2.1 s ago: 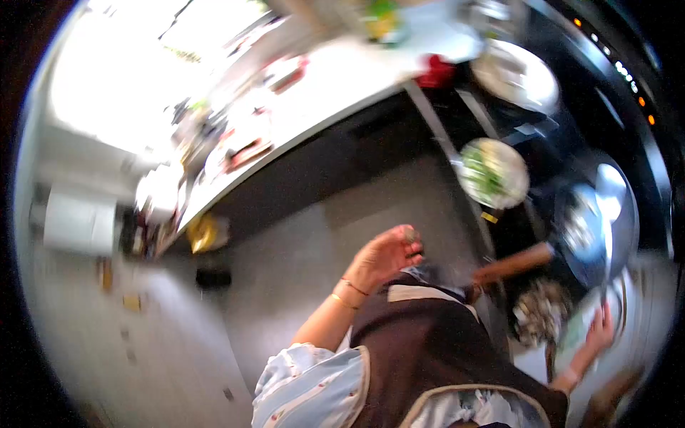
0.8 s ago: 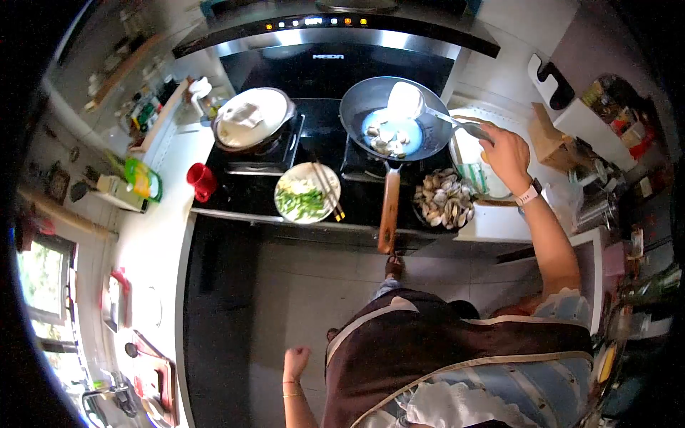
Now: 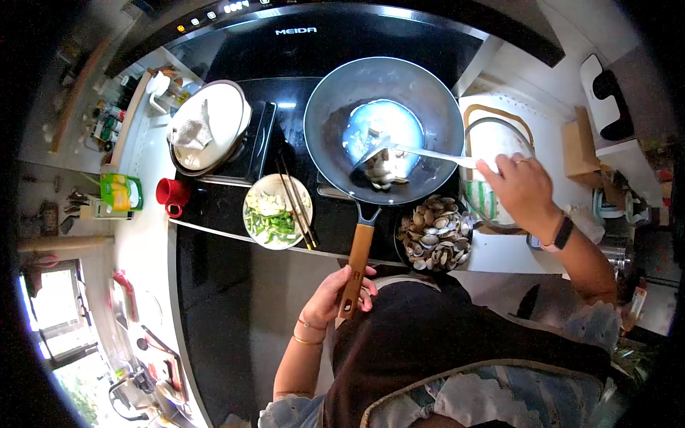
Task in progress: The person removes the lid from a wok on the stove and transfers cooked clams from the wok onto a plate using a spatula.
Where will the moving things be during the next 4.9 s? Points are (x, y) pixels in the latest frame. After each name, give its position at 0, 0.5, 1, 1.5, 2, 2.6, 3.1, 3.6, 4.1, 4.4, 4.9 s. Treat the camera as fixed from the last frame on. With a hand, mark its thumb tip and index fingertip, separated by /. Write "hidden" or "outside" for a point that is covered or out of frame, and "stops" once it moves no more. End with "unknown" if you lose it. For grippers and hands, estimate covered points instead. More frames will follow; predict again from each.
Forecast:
metal spatula: (420, 153) (458, 127) (402, 121) (379, 128) (327, 142) (337, 145) (402, 130) (412, 155) (411, 175) (420, 179) (499, 238)
large scoop of cooked clams: (381, 169) (392, 162) (352, 139) (343, 154) (336, 159) (339, 159) (351, 164) (338, 166) (345, 165) (352, 164) (446, 200)
left hand: (346, 265)/(372, 272) (346, 282)/(364, 280) (351, 282)/(367, 282) (354, 285)/(367, 282) (353, 286)/(365, 285) (313, 220)/(305, 203) (323, 142)/(323, 144) (320, 150)/(324, 152) (327, 150)/(330, 151) (326, 136)/(330, 133) (284, 208)/(286, 203)
right hand: (495, 176)/(479, 161) (516, 105)/(509, 94) (465, 106)/(455, 98) (436, 92)/(432, 82) (353, 104)/(364, 87) (348, 106)/(352, 91) (464, 112)/(459, 104) (475, 166)/(467, 155) (472, 197)/(462, 186) (479, 205)/(472, 194) (545, 283)/(544, 268)

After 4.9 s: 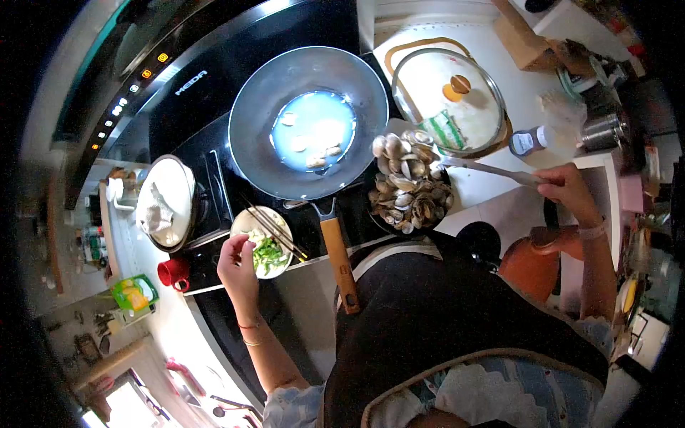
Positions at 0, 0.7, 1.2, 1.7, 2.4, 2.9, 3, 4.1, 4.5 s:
metal spatula: (471, 165) (482, 186) (489, 179) (486, 171) (489, 135) (309, 71) (273, 95) (312, 194) (323, 176)
large scoop of cooked clams: (405, 153) (433, 170) (441, 176) hidden hidden hidden hidden hidden hidden
small scoop of cooked clams: (321, 158) (321, 158) (321, 158) (321, 158) (321, 158) (321, 158) (321, 158) (322, 181) (322, 183)
left hand: (247, 243)/(247, 237) (408, 211)/(412, 179) (403, 212)/(400, 194) (389, 224)/(389, 217) (316, 242)/(311, 233) (311, 270)/(306, 264) (310, 280)/(306, 274) (332, 274)/(330, 268) (387, 240)/(375, 221)
right hand: (542, 189)/(534, 174) (541, 215)/(539, 200) (545, 215)/(544, 201) (542, 220)/(541, 205) (544, 196)/(544, 183) (376, 65)/(352, 57) (320, 83)/(309, 77) (391, 205)/(352, 186) (418, 169)/(375, 156)

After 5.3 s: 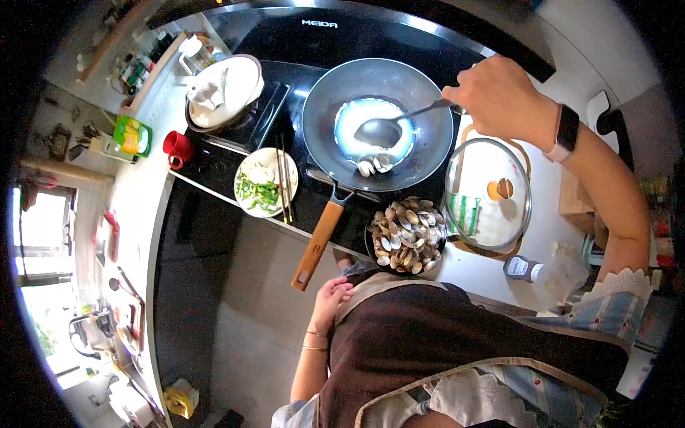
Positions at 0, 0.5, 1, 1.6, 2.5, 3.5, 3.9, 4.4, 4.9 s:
metal spatula: (409, 116) (393, 120) (346, 111) (304, 118) (360, 117) (398, 143) (395, 140) (399, 152) (440, 136)
small scoop of cooked clams: (375, 165) (355, 157) (314, 152) (297, 159) (322, 158) (327, 146) (331, 137) (343, 144) (387, 121)
left hand: (344, 286)/(346, 279) (330, 281)/(334, 276) (321, 276)/(324, 274) (322, 274)/(325, 271) (303, 187)/(297, 171) (324, 120)/(320, 121) (315, 114)/(313, 112) (306, 96)/(312, 95) (288, 112)/(293, 110)
right hand: (474, 102)/(457, 96) (422, 75)/(426, 71) (388, 61)/(381, 61) (320, 76)/(322, 70) (412, 81)/(404, 75) (455, 150)/(443, 140) (452, 148)/(441, 139) (458, 165)/(447, 155) (500, 161)/(492, 148)

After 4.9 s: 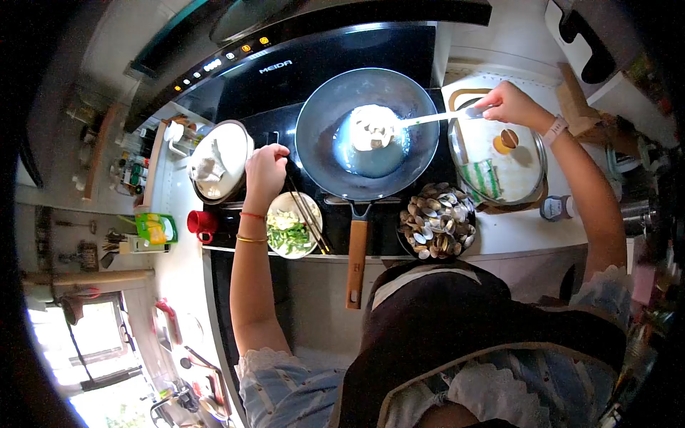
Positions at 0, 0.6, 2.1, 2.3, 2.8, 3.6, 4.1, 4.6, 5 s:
metal spatula: (423, 120) (496, 188) (507, 186) (486, 151) (419, 110) (343, 132) (335, 156) (357, 150) (400, 161)
small scoop of cooked clams: (371, 128) (442, 177) hidden hidden hidden hidden hidden hidden hidden
left hand: (282, 158)/(286, 155) (327, 190)/(330, 183) (442, 223)/(436, 202) (438, 226)/(434, 212) (345, 267)/(340, 259) (305, 277)/(303, 272) (310, 272)/(309, 267) (316, 267)/(313, 261) (318, 205)/(317, 198)
right hand: (486, 117)/(475, 109) (567, 211)/(561, 196) (568, 210)/(563, 194) (556, 175)/(550, 162) (466, 82)/(461, 77) (389, 98)/(381, 90) (387, 123)/(374, 122) (423, 124)/(413, 116) (472, 150)/(462, 143)

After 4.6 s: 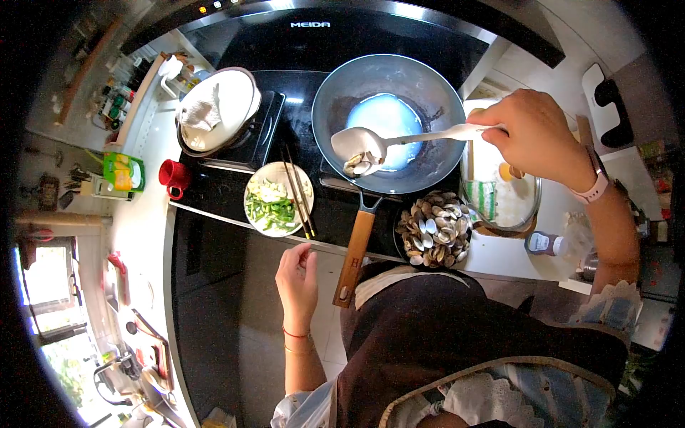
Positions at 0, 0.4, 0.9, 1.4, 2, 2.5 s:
metal spatula: (409, 139) (427, 162) (472, 174) (490, 190) (479, 178) (492, 176)
single cooked clam: hidden (365, 164) (423, 162) (452, 183) (435, 149) (434, 239)
left hand: (311, 255)/(309, 247) (331, 185)/(331, 178) (416, 180)/(417, 175) (444, 197)/(444, 189) (434, 151)/(429, 150) (433, 254)/(435, 247)
right hand: (490, 137)/(479, 125) (501, 173)/(491, 163) (531, 199)/(523, 187) (544, 216)/(538, 203) (533, 204)/(526, 192) (545, 210)/(539, 197)

